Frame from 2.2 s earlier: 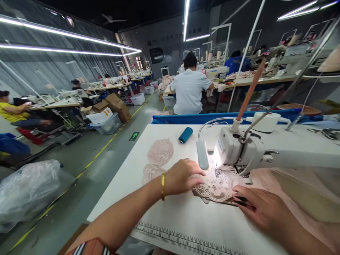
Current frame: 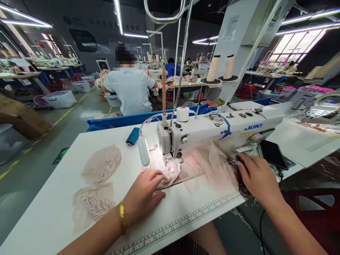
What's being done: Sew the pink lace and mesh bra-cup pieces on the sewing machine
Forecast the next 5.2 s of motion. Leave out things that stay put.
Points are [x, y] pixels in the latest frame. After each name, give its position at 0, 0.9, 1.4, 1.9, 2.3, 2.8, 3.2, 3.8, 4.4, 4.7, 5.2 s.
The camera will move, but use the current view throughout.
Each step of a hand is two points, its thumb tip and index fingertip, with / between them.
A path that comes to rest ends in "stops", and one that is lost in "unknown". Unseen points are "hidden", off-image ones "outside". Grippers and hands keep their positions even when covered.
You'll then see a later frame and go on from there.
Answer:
pink lace bra-cup piece: [166, 171] [164, 165] [165, 164] [166, 164] [167, 168] [164, 167] [163, 164] [164, 164] [164, 160] [160, 158] [164, 185]
left hand: [161, 189]/[166, 182] [160, 171]/[165, 172] [160, 167]/[167, 169] [167, 170]/[165, 175] [165, 176]/[168, 180] [165, 178]/[167, 185] [164, 175]/[169, 178] [162, 177]/[167, 181] [162, 170]/[166, 173] [160, 165]/[164, 166] [157, 171]/[158, 175]
right hand: [236, 163]/[233, 155] [171, 166]/[170, 170] [171, 166]/[169, 169] [172, 166]/[170, 170] [173, 178]/[171, 181] [175, 177]/[171, 179] [176, 176]/[171, 176] [177, 175]/[173, 176] [178, 169]/[171, 168] [176, 169]/[169, 166] [176, 175]/[169, 175]

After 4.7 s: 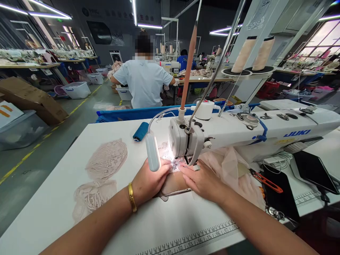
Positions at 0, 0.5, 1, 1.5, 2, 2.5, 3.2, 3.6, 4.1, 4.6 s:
pink lace bra-cup piece: [169, 159] [172, 193] [177, 192] [178, 192] [179, 188] [180, 188] [179, 184] [178, 180] [175, 173] [174, 169]
left hand: [168, 168]/[173, 169] [165, 176]/[166, 179] [169, 180]/[170, 183] [171, 179]/[171, 174] [171, 182]/[174, 177] [171, 185]/[175, 183] [171, 181]/[176, 177] [175, 186]/[178, 188] [169, 180]/[177, 181] [169, 180]/[177, 184]
right hand: [187, 174]/[179, 169] [186, 181]/[179, 180] [185, 185]/[181, 188] [189, 180]/[181, 177] [189, 182]/[179, 180] [189, 183]/[181, 184] [191, 180]/[183, 180] [188, 186]/[181, 188] [191, 182]/[180, 182] [190, 184]/[180, 184]

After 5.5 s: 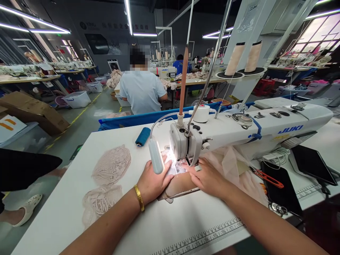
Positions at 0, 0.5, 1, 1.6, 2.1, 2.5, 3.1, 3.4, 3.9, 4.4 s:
pink lace bra-cup piece: [173, 164] [166, 176] [142, 215] [156, 200] [165, 195] [167, 196] [171, 199] [173, 199] [177, 197] [177, 190]
left hand: [172, 174]/[172, 166] [156, 174]/[161, 178] [152, 184]/[151, 181] [168, 179]/[163, 183] [175, 178]/[172, 180] [174, 181]/[173, 186] [176, 181]/[175, 185] [176, 179]/[171, 186] [177, 182]/[180, 185] [177, 176]/[179, 178]
right hand: [193, 172]/[182, 168] [185, 187]/[176, 190] [155, 222]/[150, 216] [170, 196]/[172, 189] [178, 180]/[179, 179] [178, 180]/[179, 181] [181, 180]/[183, 184] [183, 179]/[186, 183] [184, 176]/[186, 184] [187, 174]/[182, 177]

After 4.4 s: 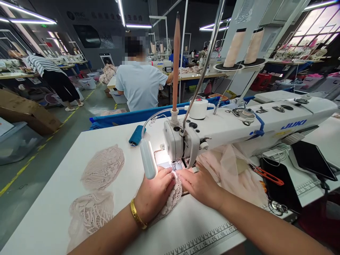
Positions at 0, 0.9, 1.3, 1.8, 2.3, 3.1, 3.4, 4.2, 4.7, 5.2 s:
pink lace bra-cup piece: [173, 193] [174, 185] [171, 174] [171, 171] [172, 173] [171, 170] [172, 179] [170, 176] [168, 173] [165, 167]
left hand: [173, 178]/[175, 179] [175, 188]/[175, 181] [164, 184]/[169, 187] [169, 175]/[167, 182] [174, 173]/[170, 182] [175, 170]/[172, 182] [172, 186]/[176, 192] [170, 183]/[177, 186] [167, 183]/[176, 188] unknown
right hand: [183, 174]/[178, 178] [186, 183]/[179, 183] [181, 176]/[182, 183] [180, 172]/[190, 183] [179, 172]/[182, 181] [179, 174]/[178, 177] [184, 182]/[186, 189] [187, 181]/[180, 182] [188, 182]/[181, 184] [185, 182]/[178, 182]

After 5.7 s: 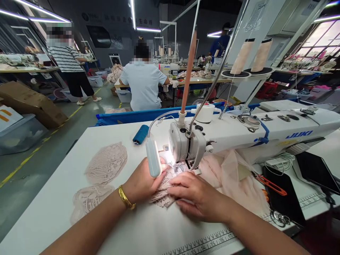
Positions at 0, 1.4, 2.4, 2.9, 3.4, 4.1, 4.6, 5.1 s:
pink lace bra-cup piece: [166, 188] [184, 179] [180, 169] [179, 169] stops
left hand: [165, 171]/[166, 176] [176, 189]/[181, 189] [177, 176]/[174, 179] [173, 172]/[171, 179] stops
right hand: [183, 192]/[178, 191] [194, 178]/[186, 179] [185, 172]/[182, 181] [184, 170]/[181, 171] [183, 170]/[180, 172] [181, 172]/[180, 179] [181, 169]/[179, 177] [182, 169]/[180, 176]

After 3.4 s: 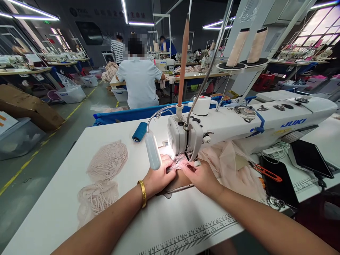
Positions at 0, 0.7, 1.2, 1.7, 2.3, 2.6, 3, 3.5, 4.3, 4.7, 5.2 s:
right hand: [183, 164]/[180, 166] [181, 166]/[180, 172] [181, 163]/[180, 171] [182, 162]/[180, 169] [182, 163]/[183, 172] [181, 164]/[184, 173] [182, 164]/[185, 172] [181, 164]/[185, 173] [181, 164]/[185, 173] [182, 164]/[187, 172] [181, 163]/[184, 172]

